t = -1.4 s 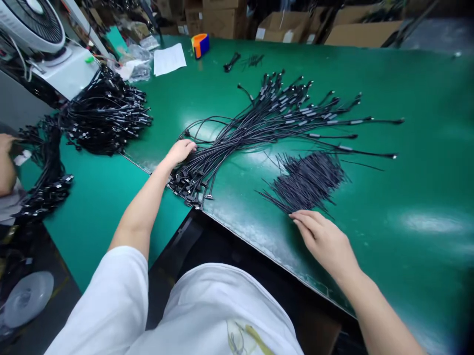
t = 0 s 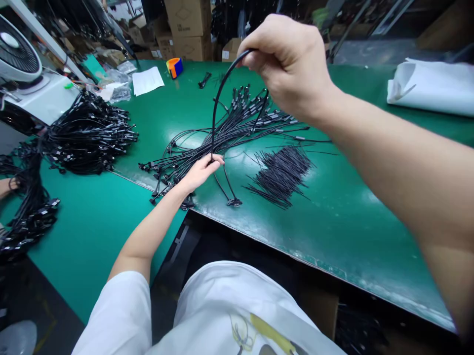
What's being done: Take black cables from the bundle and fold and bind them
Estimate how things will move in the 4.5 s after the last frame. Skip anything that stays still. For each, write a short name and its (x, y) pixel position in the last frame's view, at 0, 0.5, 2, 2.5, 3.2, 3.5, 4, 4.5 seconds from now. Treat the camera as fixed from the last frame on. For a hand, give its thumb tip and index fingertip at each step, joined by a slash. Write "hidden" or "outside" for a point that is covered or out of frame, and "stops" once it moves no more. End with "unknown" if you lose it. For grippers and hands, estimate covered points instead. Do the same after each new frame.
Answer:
black cable with connectors: (222, 84) (239, 87) (260, 214) (272, 224) (268, 253) (278, 264) (279, 267) (289, 265)
left hand: (216, 160)/(219, 161) (52, 186)/(96, 188) (242, 213)/(250, 211) (263, 230)/(256, 241) (275, 268)/(269, 258) (281, 262)/(277, 270) (293, 273)/(279, 281) (284, 287)/(274, 264)
right hand: (240, 61)/(234, 62) (366, 28)/(338, 33) (288, 276)/(294, 278) (289, 225)/(278, 236) (281, 227)/(277, 226) (289, 223)/(278, 227) (286, 222)/(276, 227) (311, 219)/(299, 228)

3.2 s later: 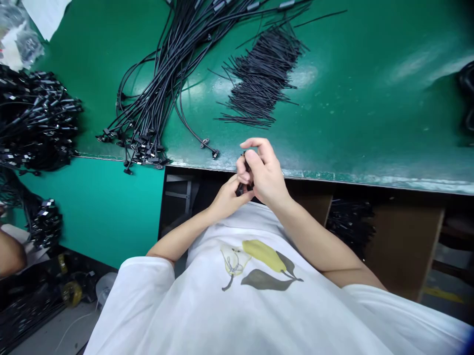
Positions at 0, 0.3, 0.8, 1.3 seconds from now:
black cable with connectors: (244, 181) (250, 189) (253, 191) (265, 186)
left hand: (256, 192)/(252, 185) (252, 186)/(257, 194) (267, 192)/(259, 203) (265, 206)/(255, 189)
right hand: (246, 149)/(247, 150) (250, 141)/(245, 151) (251, 141)/(247, 152) (280, 125)/(273, 143)

